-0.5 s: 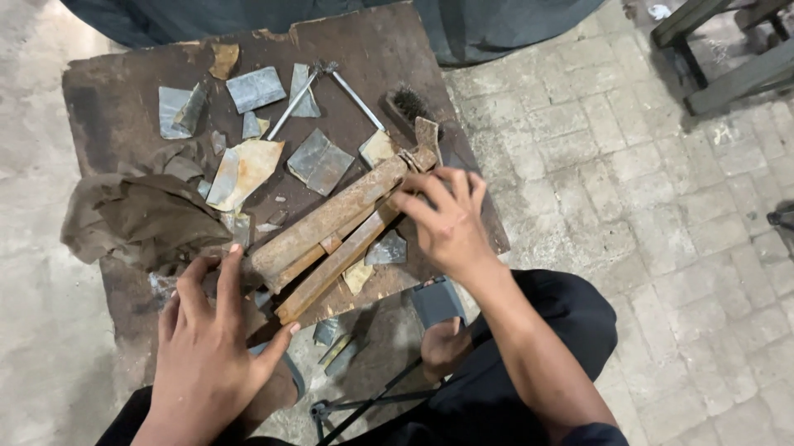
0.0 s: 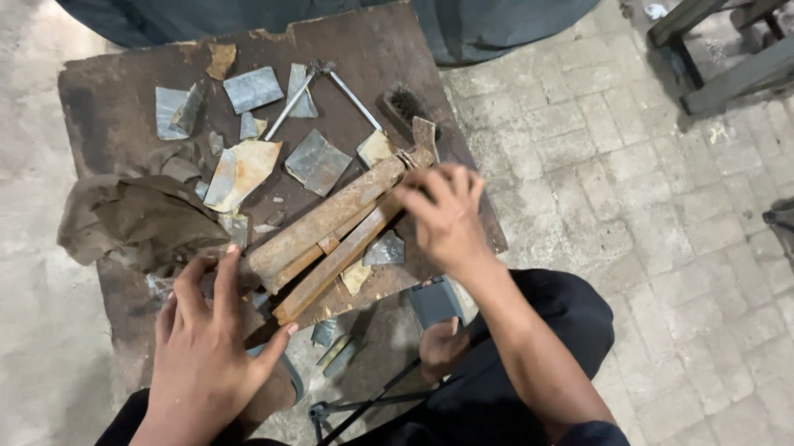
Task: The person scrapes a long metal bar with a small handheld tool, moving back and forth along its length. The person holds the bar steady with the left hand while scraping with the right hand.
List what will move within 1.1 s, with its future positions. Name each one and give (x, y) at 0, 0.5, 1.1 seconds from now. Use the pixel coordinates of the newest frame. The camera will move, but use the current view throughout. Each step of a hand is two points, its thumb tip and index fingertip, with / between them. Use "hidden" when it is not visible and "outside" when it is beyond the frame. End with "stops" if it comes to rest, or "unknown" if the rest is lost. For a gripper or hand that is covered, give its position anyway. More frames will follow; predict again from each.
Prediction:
small handheld scraper: (411, 192) (424, 177) (420, 182)
right hand: (423, 189)/(393, 191) (434, 178)/(410, 177) (431, 179)/(404, 181)

